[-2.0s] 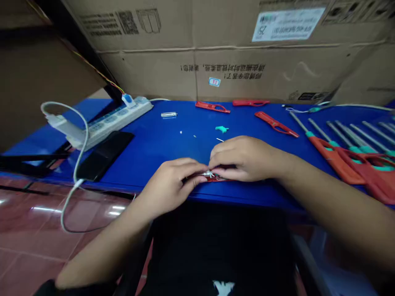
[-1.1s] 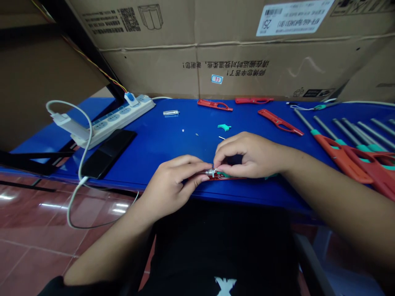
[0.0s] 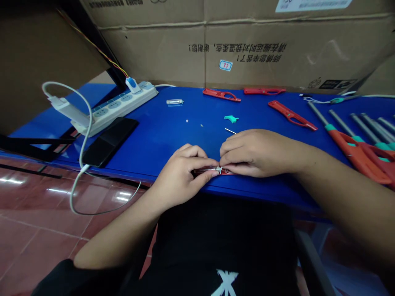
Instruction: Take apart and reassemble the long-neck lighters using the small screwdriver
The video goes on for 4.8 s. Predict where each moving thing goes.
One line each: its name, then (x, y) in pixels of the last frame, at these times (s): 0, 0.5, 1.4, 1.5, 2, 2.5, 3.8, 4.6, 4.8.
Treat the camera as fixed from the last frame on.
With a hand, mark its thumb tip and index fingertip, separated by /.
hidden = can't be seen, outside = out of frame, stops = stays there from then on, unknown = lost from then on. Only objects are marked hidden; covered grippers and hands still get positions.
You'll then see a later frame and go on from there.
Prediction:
right hand: (227, 168)/(224, 171) (228, 169)/(226, 173) (234, 172)/(229, 175) (234, 172)/(231, 175) (237, 171)/(232, 173) (238, 171)/(234, 174) (237, 172)/(232, 174) (233, 170)/(230, 172) (233, 171)/(229, 172)

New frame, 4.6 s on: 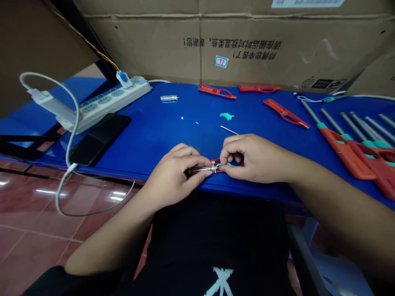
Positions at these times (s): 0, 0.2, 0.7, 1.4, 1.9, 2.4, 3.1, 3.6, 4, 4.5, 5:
left hand: (212, 173)/(214, 166) (213, 173)/(214, 166) (211, 172)/(212, 167) (212, 173)/(212, 167) (212, 173)/(212, 168) (210, 171)/(210, 166) (206, 159)/(208, 159) (209, 163)/(211, 160) (209, 163)/(211, 162) (211, 169)/(209, 163) (207, 161)/(210, 162)
right hand: (228, 168)/(225, 170) (228, 169)/(224, 170) (227, 169)/(222, 173) (224, 169)/(218, 174) (223, 168)/(219, 175) (222, 165)/(219, 170) (217, 157)/(216, 158) (215, 157)/(217, 158) (215, 157)/(217, 158) (215, 157)/(218, 158) (218, 154)/(219, 158)

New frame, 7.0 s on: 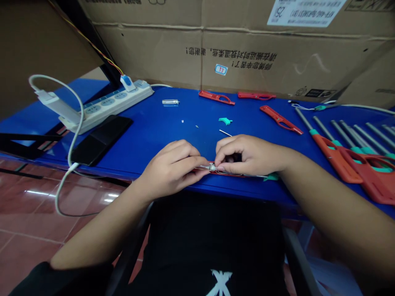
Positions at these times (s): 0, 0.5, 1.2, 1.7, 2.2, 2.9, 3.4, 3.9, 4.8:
red long-neck lighter: (216, 169) (214, 170) (213, 168) (215, 167) (215, 166) (208, 166) (208, 166) (222, 162) (223, 162)
left hand: (205, 173)/(209, 165) (206, 172)/(211, 168) (207, 167)/(209, 168) (207, 168)/(210, 167) (206, 170)/(212, 165) (190, 172)/(196, 167) (193, 171)/(199, 170) (203, 163)/(208, 157) (207, 162)/(223, 163)
right hand: (220, 172)/(216, 172) (219, 170)/(216, 170) (218, 166)/(214, 168) (217, 164)/(214, 166) (215, 164)/(217, 162) (213, 170)/(210, 169) (212, 173)/(209, 169) (253, 159)/(245, 155) (238, 166)/(235, 168)

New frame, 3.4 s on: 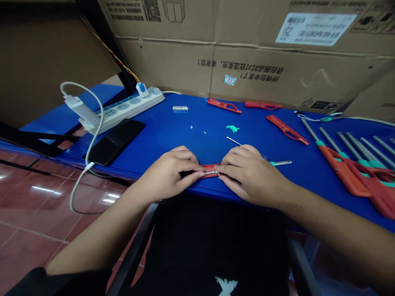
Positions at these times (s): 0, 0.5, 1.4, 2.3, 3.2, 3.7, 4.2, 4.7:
red long-neck lighter: (216, 171) (230, 169) (230, 168) (232, 169) stops
left hand: (203, 176)/(208, 175) (213, 168)/(217, 163) (216, 168)/(232, 169) (214, 168)/(231, 174) (214, 167)/(228, 174) (209, 161)/(228, 162) (213, 148)/(215, 143) (208, 149)/(210, 148)
right hand: (221, 178)/(217, 175) (261, 166)/(253, 163) (246, 173)/(243, 175) (247, 178)/(240, 176) (245, 178)/(240, 178) (238, 132)/(234, 123) (242, 129)/(237, 121) (276, 128)/(281, 125)

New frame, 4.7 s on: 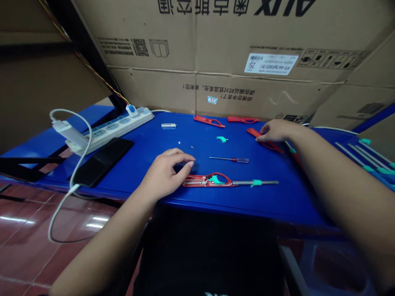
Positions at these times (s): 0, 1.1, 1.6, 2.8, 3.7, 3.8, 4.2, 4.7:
red long-neck lighter: (218, 181) (215, 183) (212, 182) (225, 185) (228, 190) (228, 189) (226, 177) (242, 133)
red lighter casing half: (265, 140) (206, 179) (200, 182) (220, 183) (228, 189) (228, 189) (227, 177) (241, 143)
left hand: (193, 165)/(196, 163) (203, 193)/(198, 176) (185, 189)/(196, 168) (223, 189)/(226, 178) (226, 189)/(226, 186) (225, 189)/(229, 189) (223, 180)/(225, 176) (240, 117)/(241, 121)
right hand: (256, 140)/(260, 137) (210, 190)/(204, 180) (205, 192)/(202, 179) (248, 196)/(240, 181) (237, 191)/(237, 196) (237, 192)/(236, 197) (238, 179)/(233, 179) (230, 146)/(235, 126)

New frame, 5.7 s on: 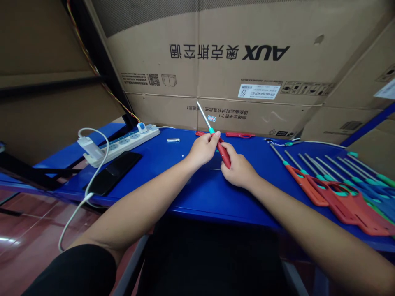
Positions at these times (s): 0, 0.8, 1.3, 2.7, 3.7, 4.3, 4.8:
red long-neck lighter: (220, 148) (237, 135) (200, 182) (204, 178) (204, 178) (221, 186) (221, 185)
red lighter casing half: (224, 154) (240, 142) (205, 183) (210, 181) (210, 181) (222, 187) (222, 186)
small screwdriver: (215, 169) (215, 169) (215, 169) (215, 169) (231, 171) hidden hidden
left hand: (220, 131)/(219, 146) (276, 283)/(246, 264) (195, 137)/(195, 138) (201, 155)/(200, 156) (228, 173)/(229, 171) (225, 195)/(225, 188) (226, 195)/(227, 190)
right hand: (223, 164)/(220, 145) (236, 155)/(236, 137) (208, 193)/(198, 175) (222, 163)/(219, 156) (233, 165)/(231, 168) (233, 186)/(227, 191) (234, 187)/(228, 189)

